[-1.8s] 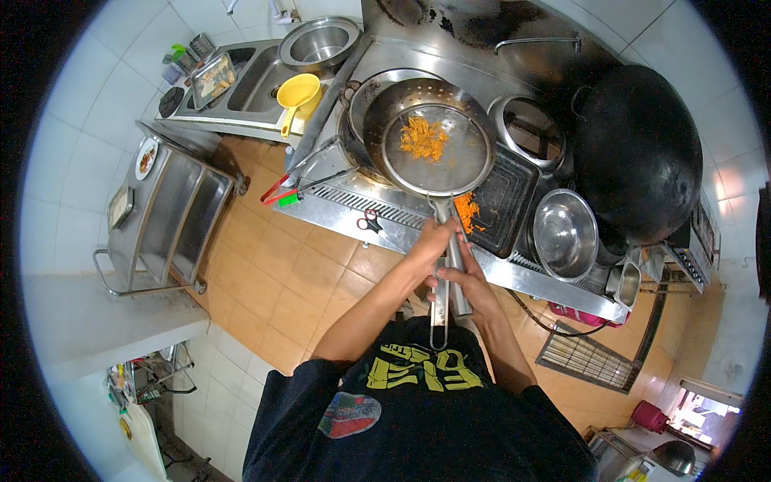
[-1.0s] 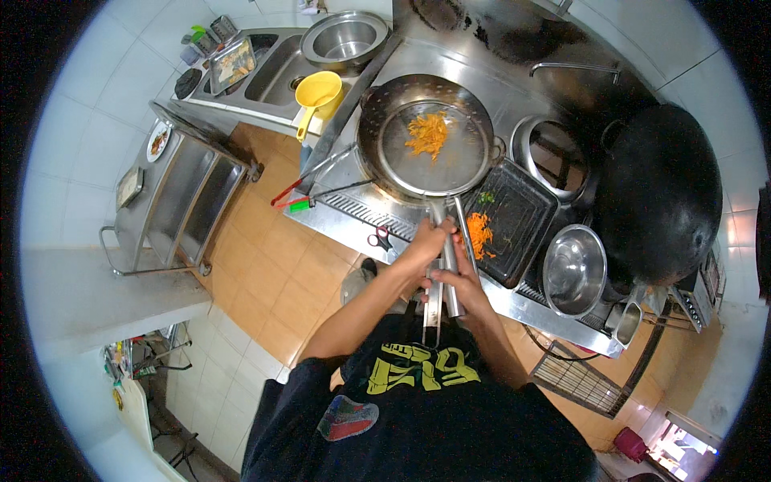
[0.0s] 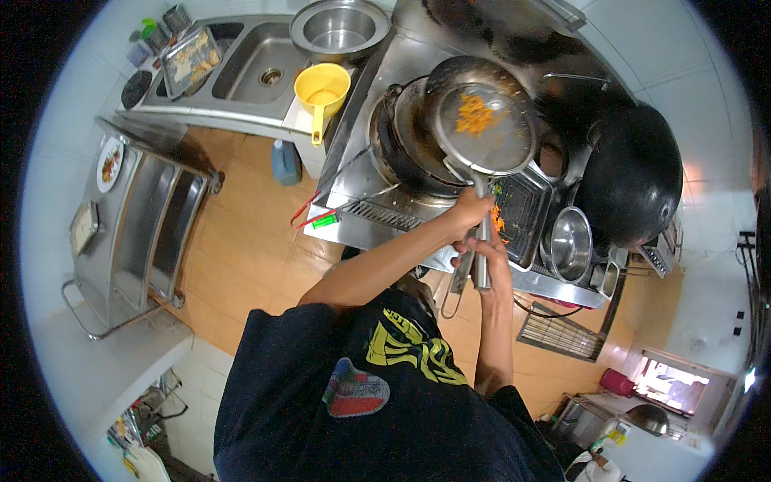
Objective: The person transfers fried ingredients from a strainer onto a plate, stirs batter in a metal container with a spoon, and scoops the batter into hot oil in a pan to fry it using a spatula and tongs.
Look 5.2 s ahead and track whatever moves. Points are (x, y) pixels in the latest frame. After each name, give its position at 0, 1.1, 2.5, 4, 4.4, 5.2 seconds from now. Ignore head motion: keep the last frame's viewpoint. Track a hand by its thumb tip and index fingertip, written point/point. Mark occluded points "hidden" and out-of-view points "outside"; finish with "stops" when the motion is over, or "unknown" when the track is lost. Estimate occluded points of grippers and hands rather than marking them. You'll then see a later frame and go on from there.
wire mesh strainer: (485, 130) (483, 138) (469, 127) (476, 132) (481, 126) (505, 114)
perforated metal skimmer: (477, 108) (480, 116) (477, 113) (511, 137) (526, 146) (555, 170)
left hand: (496, 194)/(491, 205) (483, 201)/(476, 208) (476, 192)/(472, 193) (469, 226)/(466, 217) (469, 216)/(467, 225) (461, 197)/(457, 210)
right hand: (469, 243)/(477, 210) (466, 244)/(472, 215) (458, 248)/(473, 211) (462, 264)/(476, 230) (471, 258)/(489, 225) (510, 269)/(521, 239)

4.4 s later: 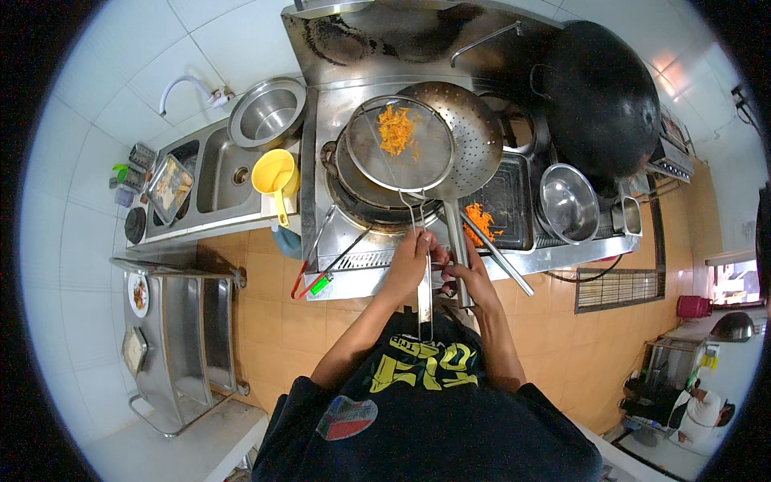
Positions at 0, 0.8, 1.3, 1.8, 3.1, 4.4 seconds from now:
wire mesh strainer: (400, 146) (403, 127) (421, 177) (456, 194) (457, 197) (476, 191)
perforated metal skimmer: (455, 139) (495, 143) (557, 183) (568, 208) (550, 193) (553, 203)
left hand: (428, 233)/(433, 241) (399, 224)/(404, 237) (444, 264)/(451, 270) (477, 277)/(479, 281) (476, 282)/(481, 288) (490, 272)/(494, 278)
right hand: (449, 270)/(459, 229) (496, 262)/(500, 227) (604, 292)/(594, 255) (622, 282)/(608, 260) (609, 240)/(609, 231) (617, 243)/(617, 227)

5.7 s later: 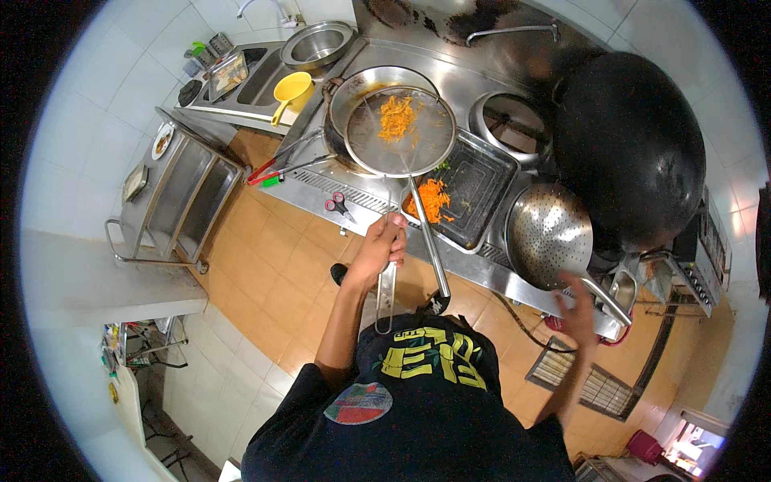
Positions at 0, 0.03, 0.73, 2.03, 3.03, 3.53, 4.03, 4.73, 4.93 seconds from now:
wire mesh strainer: (400, 134) (399, 132) (387, 101) (344, 79) (149, 135) (148, 151) (147, 151) (151, 149) (157, 142)
left hand: (399, 217)/(405, 228) (401, 215)/(406, 227) (375, 184)/(379, 180) (302, 155)/(313, 155) (159, 174)/(165, 171) stops
right hand: (554, 298)/(559, 277) (535, 297)/(539, 277) (390, 211)/(382, 225) (328, 181)/(325, 195) (165, 166)/(165, 171) (161, 175)/(161, 183) (161, 177)/(158, 184) (160, 185)/(161, 189) (163, 187)/(163, 190)

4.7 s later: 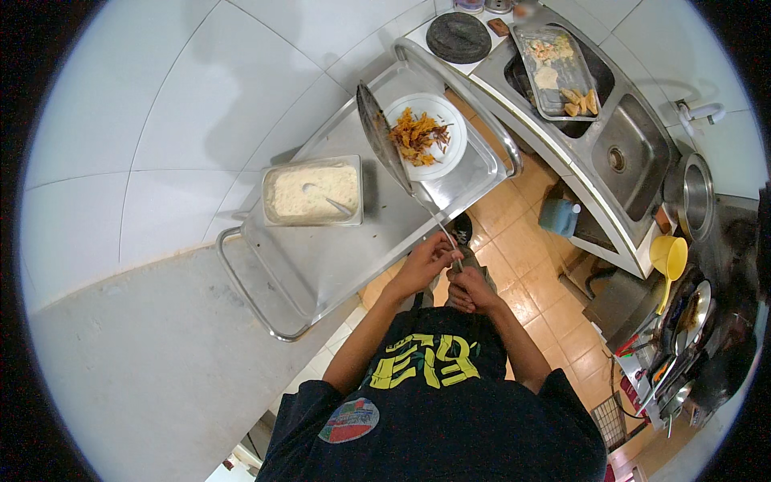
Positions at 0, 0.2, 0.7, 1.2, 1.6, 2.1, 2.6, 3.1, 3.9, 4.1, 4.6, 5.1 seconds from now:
wire mesh strainer: (384, 140) (403, 128) (415, 127) (370, 140) (404, 145) (395, 219) (491, 325) (575, 348) (588, 369) (589, 373) (566, 356) (581, 304)
red-handled metal tongs: (634, 342) (634, 342) (634, 342) (634, 342) (634, 342) (634, 342) (634, 342) (634, 342) (634, 342) (634, 342) (631, 319) (643, 325)
green utility lighter: (626, 353) (626, 353) (626, 353) (626, 353) (626, 353) (626, 353) (626, 353) (626, 353) (626, 353) (624, 350) (620, 344) (617, 339)
left hand: (458, 254)/(455, 246) (463, 250)/(456, 243) (471, 248)/(466, 237) (461, 246)/(463, 248) (440, 250)/(451, 254) (420, 318)/(429, 311) (494, 382)/(491, 379) (557, 394)/(553, 392) (569, 404)/(565, 402) (570, 408)/(566, 405) (551, 400)/(548, 398) (540, 376)/(537, 374)
right hand: (450, 271)/(458, 285) (451, 270)/(454, 280) (461, 265)/(463, 275) (446, 278)/(455, 242) (462, 307)/(461, 283) (583, 333)/(584, 331) (632, 360)/(635, 356) (634, 340)/(651, 340) (628, 348)/(641, 342) (636, 318)/(638, 331) (633, 301)/(628, 317) (639, 308)/(648, 319)

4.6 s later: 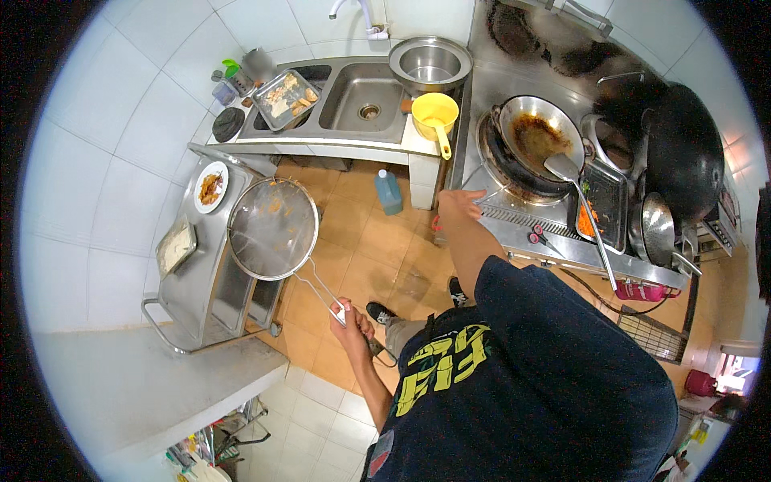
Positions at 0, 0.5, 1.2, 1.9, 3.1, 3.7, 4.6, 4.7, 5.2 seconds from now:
wire mesh strainer: (273, 230) (258, 190) (265, 197) (285, 190) (320, 152) (293, 170) (186, 189) (185, 187) (194, 182)
red-handled metal tongs: (464, 199) (485, 191) (473, 203) (515, 184) outside (444, 51) (220, 190) (218, 183) (201, 142)
green utility lighter: (466, 226) (469, 228) (461, 226) (490, 198) outside outside stops
left hand: (347, 302)/(348, 304) (301, 275)/(305, 279) (303, 281)/(305, 284) (324, 278)/(326, 281) (393, 231)/(388, 239) (353, 247)/(368, 250) (211, 247)/(215, 250) stops
right hand: (464, 188)/(479, 205) (475, 186)/(505, 188) (459, 233)/(477, 236) (489, 210)/(503, 211) (521, 4)/outside (465, 90)/(467, 69) (248, 214)/(249, 193) (242, 207)/(245, 189) (226, 165)/(228, 143)

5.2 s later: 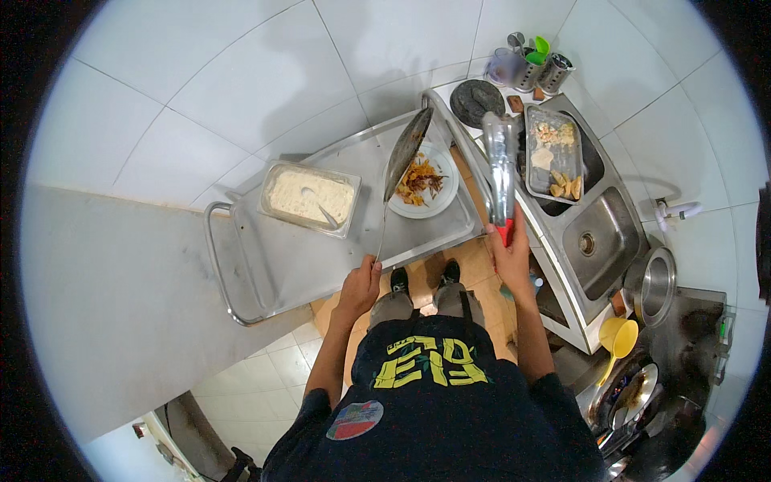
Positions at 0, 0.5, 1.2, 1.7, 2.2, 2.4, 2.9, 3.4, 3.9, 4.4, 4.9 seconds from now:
wire mesh strainer: (407, 154) (438, 180) (436, 191) (434, 187) (431, 190) (430, 187) (428, 187) (426, 184) (423, 181) (423, 177) (417, 170)
red-handled metal tongs: (500, 175) (521, 164) (445, 159) (442, 154) (437, 147) (431, 163) (416, 172) (407, 171) (439, 170) (462, 187) (467, 176)
left hand: (378, 265)/(374, 264) (370, 265)/(367, 260) (359, 260)/(354, 255) (357, 256)/(352, 250) (355, 254)/(350, 248) (356, 255)/(351, 249) (355, 255)/(350, 247) stops
right hand: (492, 228)/(514, 200) (515, 223)/(544, 187) (474, 177)/(472, 150) (471, 182)/(473, 155) (465, 183)/(468, 151) (460, 189)/(459, 158) (447, 196)/(443, 165) (445, 200)/(438, 167) (470, 212)/(471, 172) (483, 235)/(493, 194) (478, 230)/(493, 186)

